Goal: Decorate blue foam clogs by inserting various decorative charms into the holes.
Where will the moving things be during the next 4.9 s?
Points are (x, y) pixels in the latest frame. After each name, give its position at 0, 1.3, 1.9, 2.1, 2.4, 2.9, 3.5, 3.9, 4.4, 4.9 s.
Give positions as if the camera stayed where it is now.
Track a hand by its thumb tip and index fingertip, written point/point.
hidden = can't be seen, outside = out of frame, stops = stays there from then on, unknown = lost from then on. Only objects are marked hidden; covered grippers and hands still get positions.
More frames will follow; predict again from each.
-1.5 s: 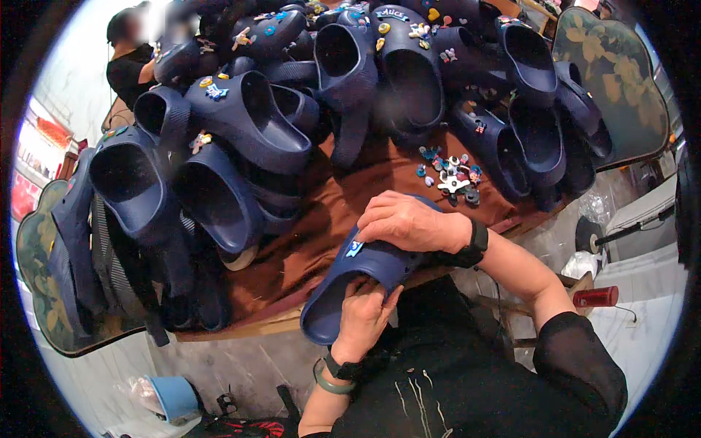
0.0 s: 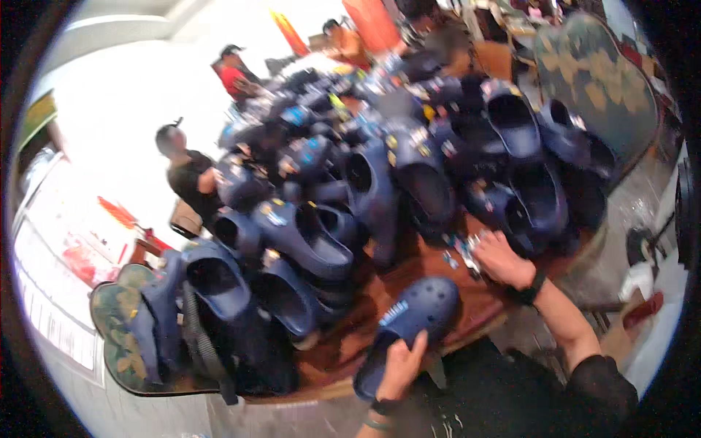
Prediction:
navy blue foam clog: (407, 328) (406, 327) (406, 326) (406, 325) (403, 323) (403, 337) (408, 324) (409, 327) (399, 332) (418, 316)
white cartoon figure charm: (469, 256) (441, 301) (426, 313) (425, 313) (427, 307) (429, 323) (429, 312) stops
left hand: (423, 335)/(420, 329) (423, 331)/(420, 325) (421, 337)/(421, 330) (421, 339)/(421, 331) (417, 333)/(416, 327) (427, 342)/(420, 355) (418, 347)/(380, 329) (426, 348)/(396, 327) (431, 343)/(397, 324) (433, 341)/(401, 319)
right hand: (482, 261)/(473, 252) (451, 304)/(448, 301) (437, 335)/(429, 320) (435, 338)/(426, 322) (436, 326)/(427, 316) (432, 325)/(426, 296) (460, 257)/(458, 254) (453, 257)/(452, 251) (425, 294)/(421, 288) (418, 293)/(419, 287)

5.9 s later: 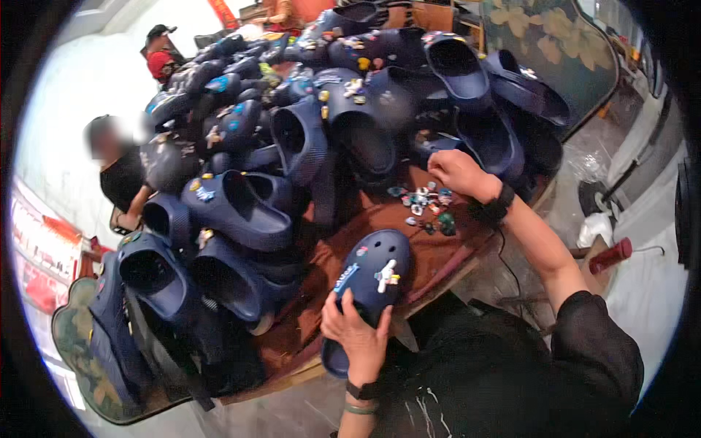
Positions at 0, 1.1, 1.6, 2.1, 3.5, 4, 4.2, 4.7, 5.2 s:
navy blue foam clog: (367, 290) (368, 297) (372, 295) (376, 296) (372, 296) (367, 303) (292, 256) (253, 145) (268, 153)
blue Alice banner charm: (346, 277) (352, 277) (355, 278) (357, 281) (354, 283) (350, 283) (274, 203) (233, 115) (239, 128)
white cartoon figure charm: (387, 276) (396, 278) (393, 280) (394, 278) (398, 277) (384, 278) (281, 233) hidden hidden
blue flower charm: hidden (383, 247) (381, 249) (386, 248) (388, 249) (374, 248) (281, 189) hidden hidden
left hand: (389, 311)/(346, 292) (396, 311)/(356, 293) (394, 311)/(353, 293) (394, 312)/(352, 294) (368, 326)/(334, 304) (330, 348)/(321, 335) (281, 328)/(278, 313) (253, 196)/(239, 177) (352, 255)/(328, 227)
right hand: (431, 174)/(432, 171) (392, 250)/(390, 246) (397, 263)/(392, 257) (398, 202)/(393, 202) (428, 260)/(401, 253) (430, 261)/(420, 244) (427, 262)/(420, 247) (424, 270)/(416, 261) (393, 152)/(405, 145)

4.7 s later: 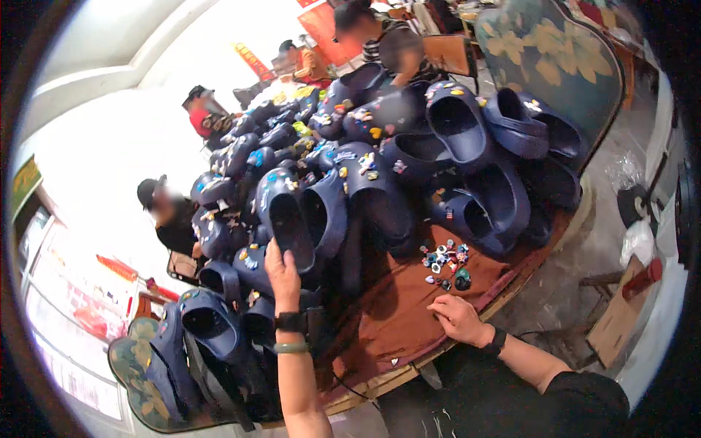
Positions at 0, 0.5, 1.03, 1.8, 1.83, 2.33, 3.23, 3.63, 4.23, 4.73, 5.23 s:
navy blue foam clog: (286, 217) (297, 226) stops
navy blue foam clog: (376, 197) (376, 197) (381, 284) (383, 350) (381, 348) (379, 340) (395, 343) (387, 336) (394, 347) (393, 344) (388, 343)
blue Alice banner charm: (346, 157) (346, 157) (363, 237) (391, 305) (391, 303) hidden hidden hidden hidden hidden hidden
yellow ring charm: (344, 172) (344, 172) (360, 263) (385, 318) (387, 318) (393, 318) (401, 320) (391, 310) (401, 312) hidden hidden
yellow cartoon charm: (350, 190) (350, 190) (364, 287) (375, 326) (375, 325) (379, 321) (389, 323) (381, 315) (389, 325) hidden hidden
white rabbit charm with blue trim: (367, 164) (367, 164) (398, 261) (404, 341) (404, 343) (397, 348) (412, 350) (402, 338) (412, 351) (412, 346) (409, 346)
small green and yellow charm: (372, 175) (372, 175) (387, 247) (405, 351) (404, 353) hidden hidden hidden hidden hidden hidden
left hand: (290, 259)/(277, 243) (370, 310)/(349, 287) (400, 335)/(372, 309) (411, 367)/(398, 357) (407, 367)/(396, 358) (399, 356)/(364, 333) (413, 348)/(372, 336) (407, 343)/(364, 329) (416, 345)/(374, 336) stops
right hand: (441, 318)/(432, 311) (410, 211)/(422, 202) (430, 331)/(429, 314) (417, 326)/(406, 309) (420, 327)/(410, 309) (422, 336)/(421, 323) (420, 295)/(435, 288) (410, 295)/(402, 275) (405, 310)/(405, 307) (394, 317)/(391, 314) (390, 319)/(396, 315)

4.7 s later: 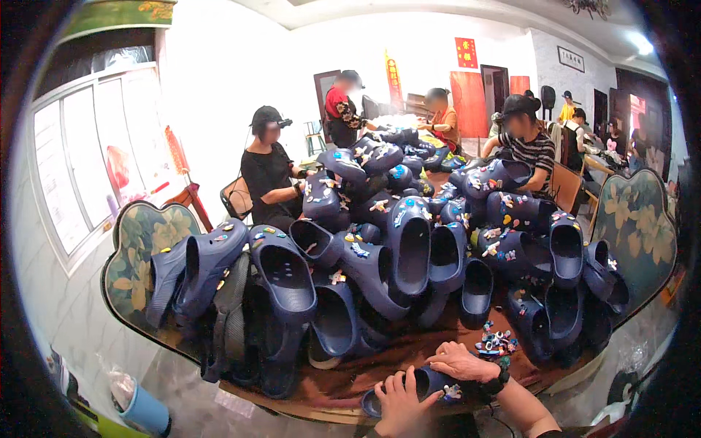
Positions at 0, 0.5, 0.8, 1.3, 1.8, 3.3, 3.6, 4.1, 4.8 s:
yellow cartoon charm: hidden hidden hidden (438, 368) (435, 366) (426, 353) (468, 322) (480, 324) (480, 324)
white rabbit charm with blue trim: (451, 392) (452, 392) (449, 393) (445, 395) (440, 397) (437, 397) (433, 384) (437, 382) (488, 333)
small green and yellow charm: hidden hidden hidden hidden (429, 399) (425, 399) (421, 387) (430, 388) (430, 382)
left hand: (438, 394)/(411, 368) (441, 392)/(412, 370) (440, 391)/(412, 367) (437, 397)/(410, 370) (427, 397)/(404, 367) (422, 396)/(400, 365) (419, 385)/(394, 359) (428, 385)/(400, 360) (424, 380)/(399, 356)
right hand: (435, 365)/(429, 362) (431, 364)/(437, 364) (435, 362)/(438, 360) (439, 361)/(440, 364) (438, 361)/(438, 363) (426, 344)/(426, 350) (466, 322)/(464, 324) (438, 399)/(451, 375) (490, 338)/(493, 334)

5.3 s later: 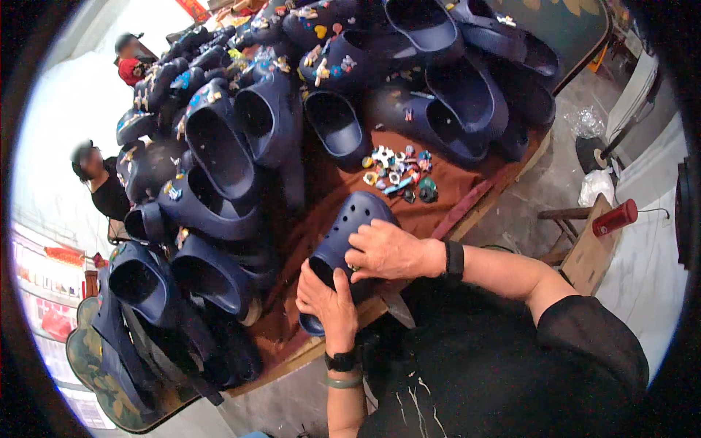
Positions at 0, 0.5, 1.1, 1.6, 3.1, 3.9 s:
navy blue foam clog: (345, 252) (349, 248) (347, 248) (348, 250) (347, 250) (352, 272)
blue Alice banner charm: (399, 186) (399, 186) (399, 186) (399, 186) (375, 172) (330, 240)
small green and yellow charm: (355, 266) (361, 262) (369, 258) (377, 259) hidden hidden
left hand: (339, 272)/(305, 263) (343, 267)/(306, 259) (357, 258)/(318, 254) (361, 257)/(321, 254) (364, 267)/(346, 274) (373, 283)/(358, 291)
right hand: (356, 280)/(361, 260) (355, 266)/(362, 260) (370, 265)/(368, 253) (376, 265)/(371, 252) (379, 179)/(375, 171) (338, 240)/(342, 234)

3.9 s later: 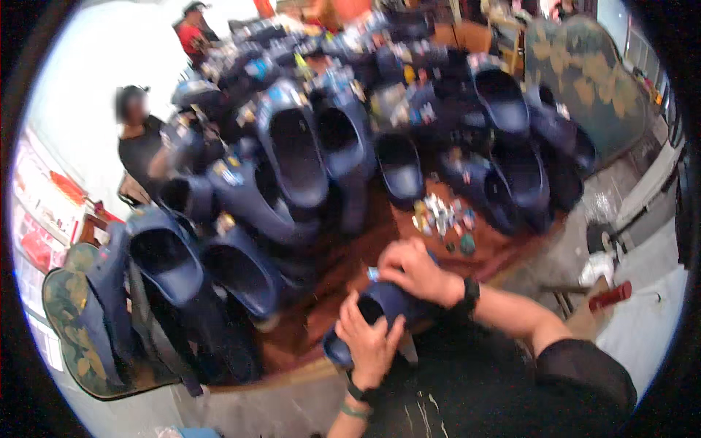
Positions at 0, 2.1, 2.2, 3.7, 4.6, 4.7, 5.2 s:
navy blue foam clog: (381, 307) (386, 299) (387, 298) (380, 289) (376, 290) (377, 290) (381, 297)
white rabbit charm with blue trim: (435, 205) (433, 209) (432, 209) (400, 299) (406, 298) (406, 297) (411, 311)
left hand: (399, 320)/(382, 326) (390, 323)/(372, 327) (390, 323)/(372, 326) (395, 306)/(384, 308) (397, 298)/(388, 306) (399, 297)/(392, 302) (404, 308)/(397, 314)
right hand: (379, 276)/(383, 271) (426, 215)/(428, 209) (427, 214)/(430, 208) (411, 311)/(404, 300) (408, 309)/(407, 294) (410, 309)/(406, 294) (418, 320)/(411, 311)

